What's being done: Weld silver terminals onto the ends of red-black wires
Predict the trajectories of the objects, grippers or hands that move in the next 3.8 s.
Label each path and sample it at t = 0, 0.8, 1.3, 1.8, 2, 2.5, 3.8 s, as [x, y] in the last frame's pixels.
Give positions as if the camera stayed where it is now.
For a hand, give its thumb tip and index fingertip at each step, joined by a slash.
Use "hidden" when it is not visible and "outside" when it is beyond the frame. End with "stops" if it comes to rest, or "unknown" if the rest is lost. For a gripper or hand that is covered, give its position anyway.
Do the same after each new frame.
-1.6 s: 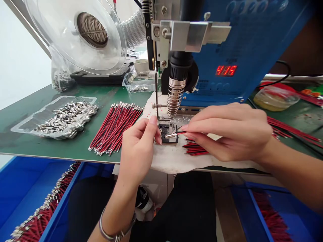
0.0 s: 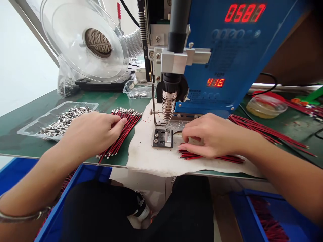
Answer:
small silver terminal: hidden hidden hidden [87, 110] [115, 110] [159, 126] [165, 129]
left hand: [125, 122]/[117, 135] [105, 107]/[95, 113] [88, 119]/[77, 125] [88, 108]/[81, 110] [114, 113]/[111, 110] [157, 124]/[155, 126] [164, 129]/[162, 129]
right hand: [181, 148]/[192, 147] [191, 146]/[194, 147] [194, 143]/[192, 147] [192, 142]/[191, 146] [192, 144]/[186, 144] [180, 133]/[179, 133] [178, 131]/[174, 134]

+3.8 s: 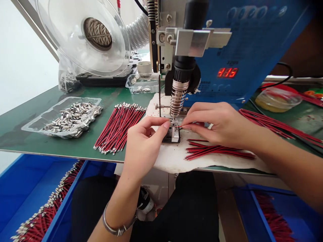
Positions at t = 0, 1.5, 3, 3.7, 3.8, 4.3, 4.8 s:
right hand: [186, 126]/[181, 129] [187, 124]/[184, 127] [180, 123]/[180, 127] stops

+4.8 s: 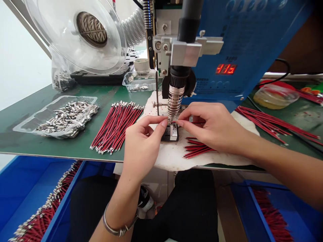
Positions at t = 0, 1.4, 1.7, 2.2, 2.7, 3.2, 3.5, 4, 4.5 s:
red-black wire: [182, 121] [187, 121] [188, 121] [189, 122] [189, 122] [191, 121] [192, 121] [194, 120] [202, 135]
small silver terminal: [170, 122] [169, 122] [169, 124] [169, 125] [169, 124] [169, 124] [169, 124] [171, 123] [175, 133]
left hand: [169, 121]/[167, 122] [167, 118]/[165, 125] [162, 116]/[163, 128] [162, 117]/[164, 129] [163, 116]/[164, 131] [163, 117]/[164, 131] [163, 117]/[164, 131] [155, 118]/[161, 133] [194, 143]/[196, 161]
right hand: [179, 123]/[179, 126] [182, 123]/[178, 125] [182, 123]/[179, 126] [183, 122]/[179, 127] [183, 123]/[179, 128] [185, 122]/[179, 129] [185, 122]/[180, 129] [187, 121]/[183, 129] [189, 136]/[192, 142]

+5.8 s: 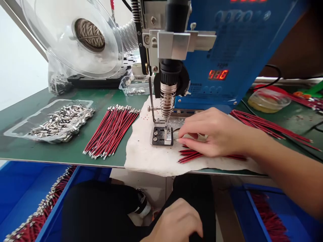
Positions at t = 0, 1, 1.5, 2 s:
right hand: [183, 139]/[184, 143] [185, 141]/[189, 146] [184, 139]/[190, 146] [183, 136]/[189, 142]

